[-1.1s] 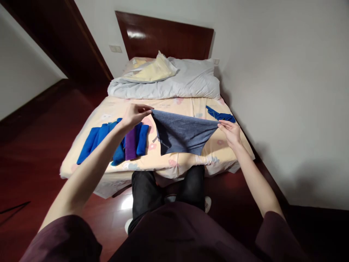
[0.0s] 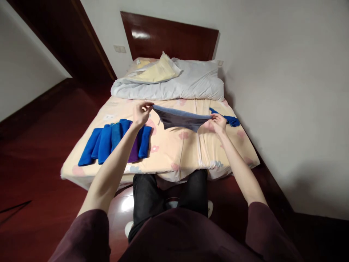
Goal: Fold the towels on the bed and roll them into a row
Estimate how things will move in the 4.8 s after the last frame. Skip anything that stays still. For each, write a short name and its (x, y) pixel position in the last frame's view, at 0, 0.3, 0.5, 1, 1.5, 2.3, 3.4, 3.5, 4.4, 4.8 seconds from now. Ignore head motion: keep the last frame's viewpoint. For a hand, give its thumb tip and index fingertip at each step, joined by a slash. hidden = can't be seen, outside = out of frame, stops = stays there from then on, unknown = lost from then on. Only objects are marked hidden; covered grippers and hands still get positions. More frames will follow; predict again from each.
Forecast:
gray-blue towel with white lettering: (181, 120) (178, 138) (178, 147) (178, 149) (176, 155) (176, 155) (177, 155) (176, 156) (175, 149) (175, 148)
left hand: (153, 107)/(153, 105) (154, 142)/(154, 141) (156, 159)/(157, 158) (158, 165)/(156, 165) (158, 170)/(155, 170) (160, 138)/(160, 141) (164, 135)/(164, 136) (164, 136)/(163, 136) (160, 128)/(159, 127) (167, 136)/(165, 130)
right hand: (208, 119)/(210, 116) (201, 149)/(202, 148) (197, 163)/(198, 162) (195, 165)/(199, 165) (196, 170)/(198, 169) (190, 138)/(191, 139) (192, 136)/(192, 137) (192, 136)/(192, 137) (188, 128)/(187, 127) (183, 136)/(184, 131)

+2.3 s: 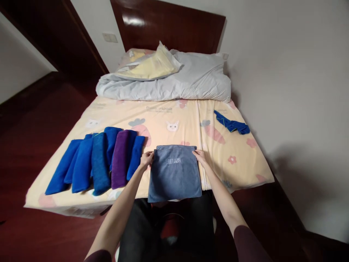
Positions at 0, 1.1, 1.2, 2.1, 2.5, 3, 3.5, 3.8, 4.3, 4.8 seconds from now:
gray-blue towel with white lettering: (174, 172) (176, 171) (175, 171) (173, 163) (174, 162) (173, 161) (173, 161) (173, 162) (174, 165) (174, 165)
left hand: (156, 150)/(155, 153) (160, 146)/(160, 147) (160, 147)/(159, 147) (155, 138)/(154, 136) (164, 147)/(162, 140) (163, 146)/(158, 139) (165, 155)/(162, 148) (152, 185)/(150, 175) (152, 192)/(150, 182) (149, 192)/(149, 187)
right hand: (191, 150)/(193, 151) (194, 147)/(194, 148) (194, 147)/(194, 147) (189, 137)/(188, 136) (183, 147)/(184, 140) (183, 147)/(186, 139) (182, 157)/(183, 150) (196, 174)/(197, 167) (196, 183)/(199, 174) (199, 183)/(199, 175)

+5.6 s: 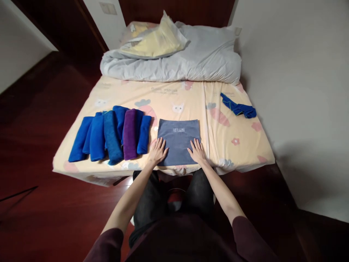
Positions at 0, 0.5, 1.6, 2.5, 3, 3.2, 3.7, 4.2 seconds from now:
left hand: (168, 149)/(166, 140) (167, 127)/(163, 121) (160, 172)/(160, 162) (158, 161)/(162, 156) (157, 159)/(159, 157) (156, 158)/(157, 158) (157, 158)/(155, 162) (158, 157)/(156, 158)
right hand: (189, 149)/(191, 141) (191, 127)/(194, 122) (197, 165)/(198, 156) (203, 161)/(199, 155) (202, 159)/(198, 157) (200, 158)/(200, 157) (200, 155)/(200, 157) (200, 155)/(201, 158)

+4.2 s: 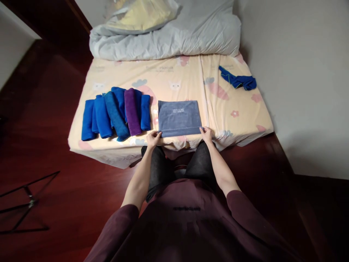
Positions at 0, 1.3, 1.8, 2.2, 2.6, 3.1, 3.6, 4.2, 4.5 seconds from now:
left hand: (161, 133)/(159, 134) (161, 138)/(166, 132) (163, 136)/(166, 132) (160, 140)/(165, 137) (161, 140)/(166, 135) (161, 134)/(160, 132) stops
right hand: (200, 128)/(201, 132) (200, 134)/(196, 129) (200, 131)/(195, 128) (202, 135)/(196, 133) (201, 133)/(198, 128) (201, 129)/(203, 132) (200, 129)/(203, 132) (200, 130)/(200, 132) (200, 130)/(199, 131)

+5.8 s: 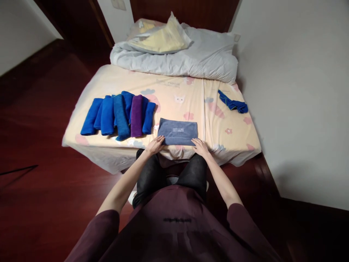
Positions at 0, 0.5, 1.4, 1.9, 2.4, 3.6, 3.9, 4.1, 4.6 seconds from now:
gray-blue towel with white lettering: (178, 132) (178, 132) (178, 137) (177, 138) (177, 138) (178, 138) (177, 137) (177, 137) (178, 140)
left hand: (164, 145)/(166, 138) (161, 142)/(167, 138) (159, 138)/(157, 139) (158, 139)/(156, 142) (158, 141)/(156, 143) (159, 141)/(163, 139) (160, 143)/(164, 138) (164, 146)/(165, 138) (160, 147)/(164, 142)
right hand: (193, 146)/(190, 140) (195, 143)/(190, 139) (197, 141)/(197, 143) (196, 141)/(199, 145) (196, 141)/(199, 146) (196, 143)/(192, 141) (195, 145)/(191, 141) (192, 147)/(190, 140) (195, 148)/(190, 143)

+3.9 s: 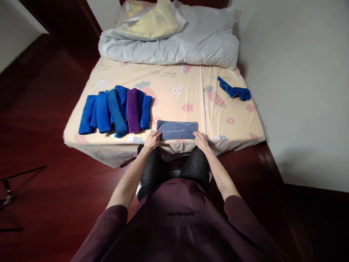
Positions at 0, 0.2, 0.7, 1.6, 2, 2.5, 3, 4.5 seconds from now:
gray-blue towel with white lettering: (177, 130) (177, 130) (178, 133) (178, 133) (177, 133) (177, 133) (176, 133) (164, 111)
left hand: (160, 137)/(163, 132) (164, 140)/(164, 132) (160, 141)/(164, 137) (158, 131)/(157, 132) (157, 131)/(157, 133) (157, 131)/(156, 133) (158, 142)/(155, 140) (164, 125)/(156, 113)
right hand: (196, 138)/(192, 134) (192, 139)/(191, 133) (196, 140)/(191, 136) (197, 131)/(198, 134) (196, 130)/(200, 135) (197, 132)/(199, 136) (191, 132)/(190, 127) (153, 110)/(156, 105)

